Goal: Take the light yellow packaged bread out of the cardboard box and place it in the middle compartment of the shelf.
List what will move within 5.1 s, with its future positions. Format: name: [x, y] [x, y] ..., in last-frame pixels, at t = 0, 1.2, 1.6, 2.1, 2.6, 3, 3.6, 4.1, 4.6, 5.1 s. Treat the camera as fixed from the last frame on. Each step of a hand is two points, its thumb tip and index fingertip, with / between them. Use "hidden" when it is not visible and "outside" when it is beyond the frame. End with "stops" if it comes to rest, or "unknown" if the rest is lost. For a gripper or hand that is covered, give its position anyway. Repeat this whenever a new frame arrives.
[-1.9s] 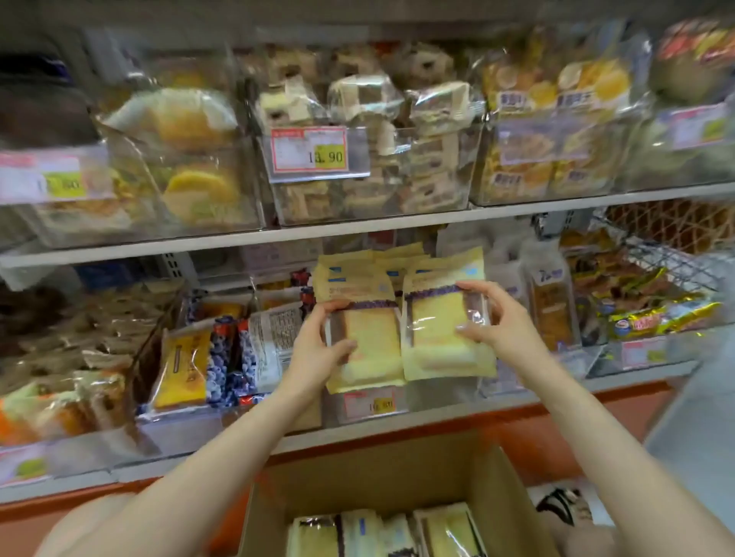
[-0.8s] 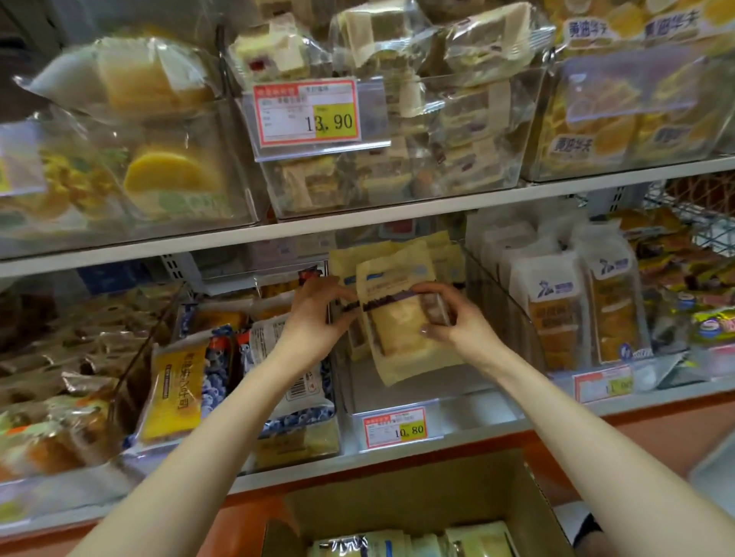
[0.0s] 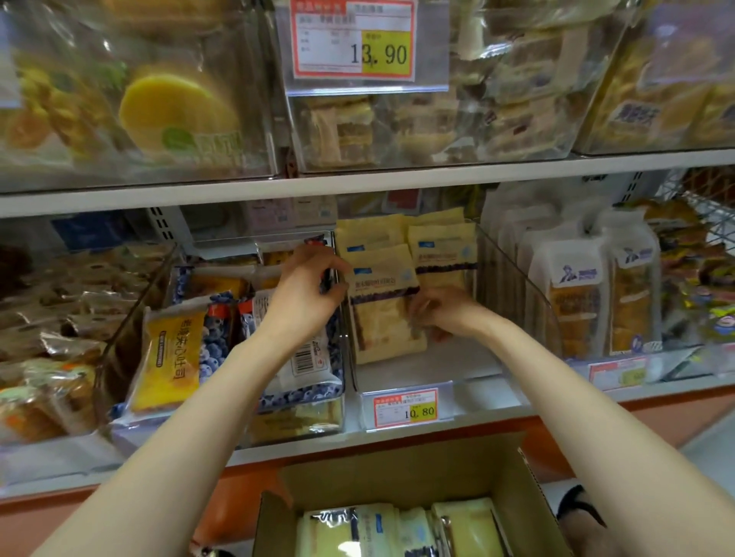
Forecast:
light yellow bread packet: [384, 304] [381, 286] stops
light yellow bread packet: hidden outside outside outside outside outside outside outside [619, 513] [506, 270]
light yellow bread packet: [349, 533] [349, 533] [349, 533] [349, 533] [349, 533] [349, 533] outside outside outside [405, 289]
left hand: [345, 278]/[351, 267] [411, 375]/[422, 357] outside/[401, 547] outside [425, 536]/[433, 544] [415, 521]/[404, 487] outside/[346, 526] outside outside/[438, 521] [393, 287]/[380, 255]
right hand: [416, 318]/[407, 317] [476, 359]/[460, 319] [525, 533]/[499, 492] [494, 511]/[470, 474] outside outside outside/[483, 556] outside/[495, 556] [643, 511]/[621, 470] [505, 291]/[497, 263]

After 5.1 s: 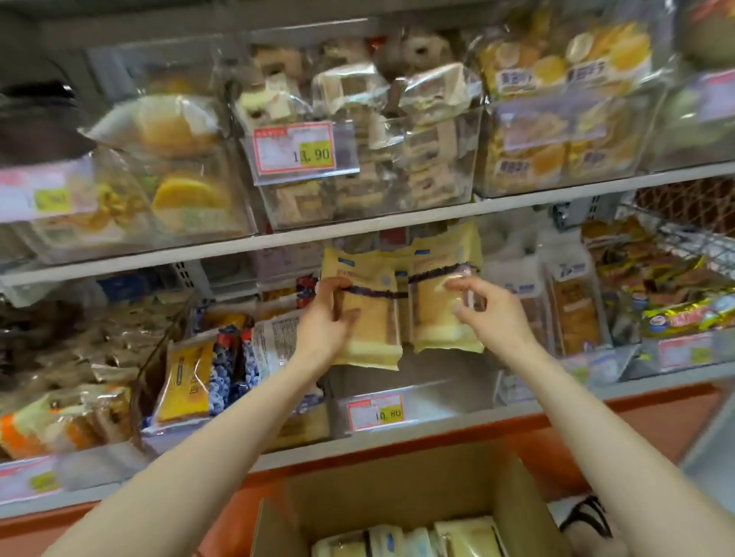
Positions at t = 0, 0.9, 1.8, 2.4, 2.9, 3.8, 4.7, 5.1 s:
light yellow bread packet: [443, 289] [426, 305] [422, 302] stops
light yellow bread packet: [364, 310] [367, 325] [362, 328] stops
light yellow bread packet: [356, 544] [356, 544] [356, 544] [356, 544] outside outside [450, 547] [447, 555]
left hand: [359, 310]/[348, 285] [353, 317]/[348, 292] [362, 381]/[366, 365] [365, 555]/[373, 553] outside/[353, 518] outside/[352, 548] outside outside
right hand: [452, 307]/[442, 285] [435, 316]/[430, 295] [428, 321]/[432, 293] [400, 513]/[387, 505] [416, 523]/[401, 513] outside/[421, 517] [463, 536]/[444, 500] [457, 546]/[437, 514]

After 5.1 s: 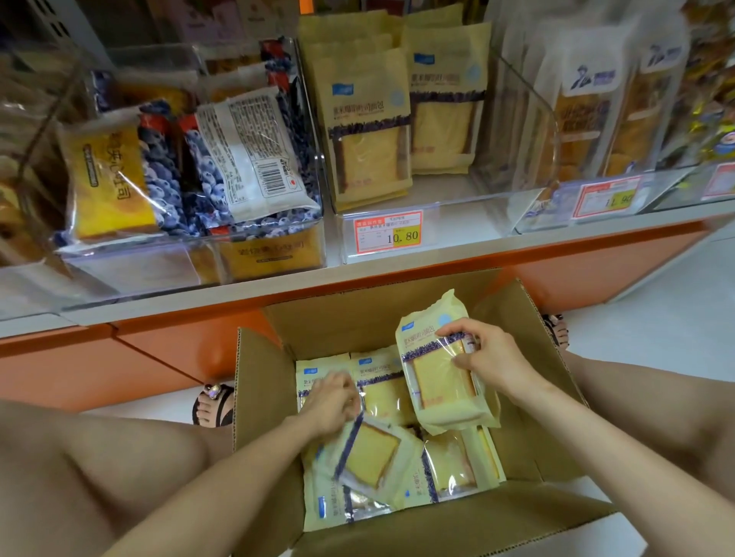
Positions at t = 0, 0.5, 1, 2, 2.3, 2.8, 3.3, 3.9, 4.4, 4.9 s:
light yellow bread packet: [444, 366] [453, 373] [455, 367] [472, 365] [491, 358] [581, 171] [470, 108] [455, 128] [463, 131] [452, 111]
light yellow bread packet: [367, 456] [375, 394] [396, 386] [391, 389] [393, 399] [395, 216] [389, 109] [385, 162] [387, 162] [382, 167]
left hand: [353, 406]/[358, 403] [373, 424]/[355, 392] [394, 398]/[389, 374] [382, 388]/[380, 360] [380, 390]/[394, 352] [365, 222]/[389, 132] [370, 117]/[387, 62] [339, 133]/[346, 87] [377, 130]/[388, 103] [361, 132]/[367, 97]
right hand: [452, 359]/[436, 335] [463, 366]/[446, 341] [461, 364]/[443, 338] [477, 358]/[459, 334] [499, 347]/[473, 319] [600, 179]/[626, 105] [473, 111]/[464, 64] [479, 127]/[463, 103] [481, 138]/[480, 131] [455, 158]/[434, 162]

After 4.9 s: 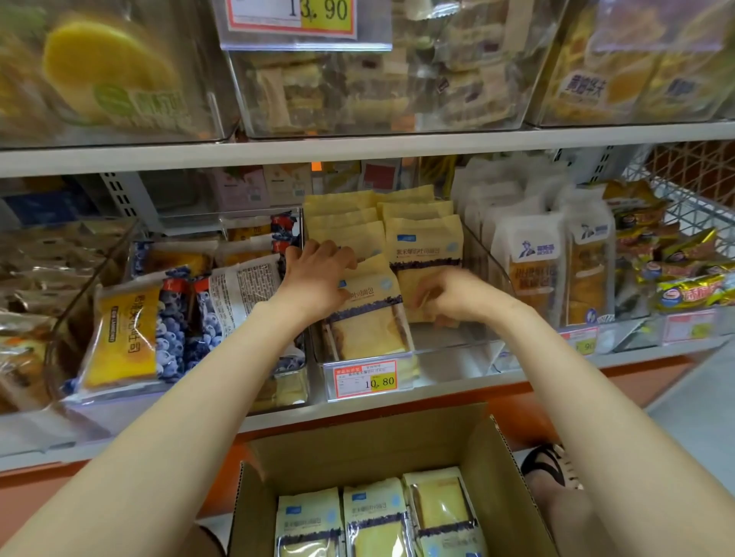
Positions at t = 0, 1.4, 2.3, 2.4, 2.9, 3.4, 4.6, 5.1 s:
light yellow bread packet: [365, 312] [356, 292] stops
light yellow bread packet: [377, 521] [377, 521] [386, 529] [386, 527] [410, 526] [440, 523] [449, 512] [462, 509]
left hand: [347, 285]/[353, 257] [393, 475]/[396, 470] [380, 554]/[381, 525] [383, 550]/[385, 523] [405, 551]/[398, 494] [348, 534]/[339, 497] outside/[357, 536] [385, 551]/[383, 521]
right hand: [429, 306]/[411, 309] [434, 458]/[412, 390] [443, 530]/[418, 479] [441, 529]/[417, 479] [447, 530]/[434, 472] [454, 522]/[439, 479] [461, 522]/[444, 479] [470, 523]/[449, 480]

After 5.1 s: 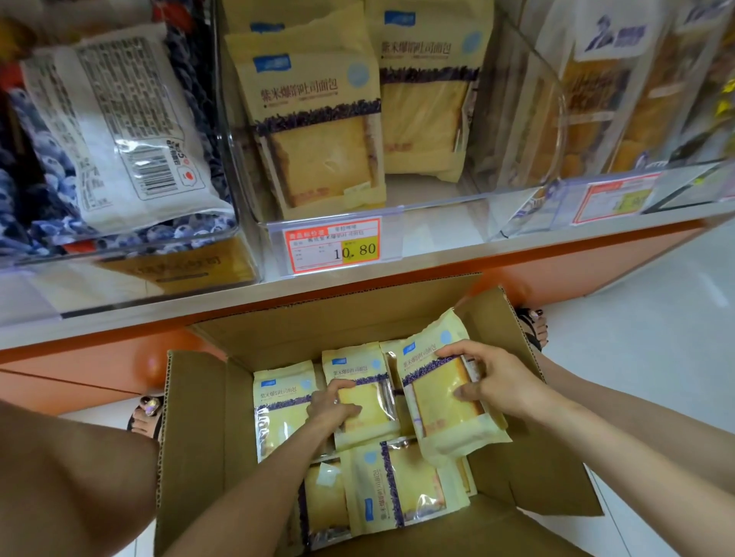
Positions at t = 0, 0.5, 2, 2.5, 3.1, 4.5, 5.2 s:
light yellow bread packet: [450, 388] [453, 393] [444, 109] [458, 116] [439, 109] stops
light yellow bread packet: [362, 394] [358, 401] [334, 138] [339, 131] [334, 142] [316, 128] [316, 128]
left hand: [360, 410]/[358, 386] [349, 414]/[359, 381] [301, 117]/[302, 45] [306, 113]/[330, 52] [291, 121]/[307, 64] [369, 379]/[375, 347] [420, 395]/[415, 378]
right hand: [451, 392]/[432, 355] [453, 390]/[430, 352] [495, 129]/[436, 73] [518, 80]/[504, 53] [441, 139]/[412, 138] [432, 372]/[400, 342] [440, 351]/[422, 324]

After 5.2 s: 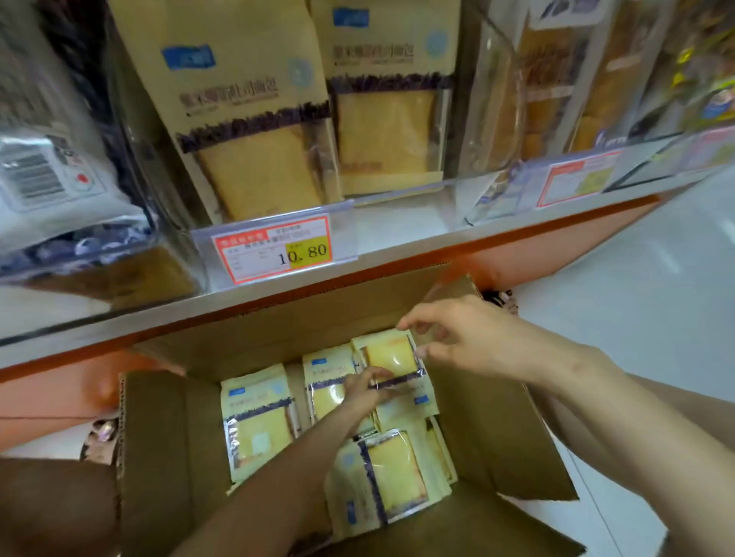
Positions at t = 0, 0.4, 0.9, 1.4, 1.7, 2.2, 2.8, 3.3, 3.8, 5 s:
light yellow bread packet: [395, 376] [396, 374] [399, 376] [374, 421] [386, 421] [385, 424] [435, 375] [444, 378] [451, 363] [414, 113]
light yellow bread packet: [332, 387] [332, 387] [332, 387] [332, 387] [332, 387] [332, 387] [339, 393] [343, 392] [332, 413] [291, 147]
left hand: [396, 390]/[390, 373] [392, 394]/[386, 372] [392, 396]/[388, 369] [362, 412]/[391, 398] [368, 394]/[383, 355] [363, 359]/[362, 340] [339, 403]/[331, 384] [340, 405]/[344, 380] [330, 423]/[342, 383] [212, 117]/[193, 29]
right hand: [410, 349]/[389, 322] [415, 360]/[396, 333] [415, 363]/[396, 336] [412, 393]/[374, 338] [398, 439]/[374, 339] [385, 428]/[351, 405] [423, 373]/[400, 351] [431, 379]/[408, 361] [457, 362]/[420, 341] [459, 85]/[432, 15]

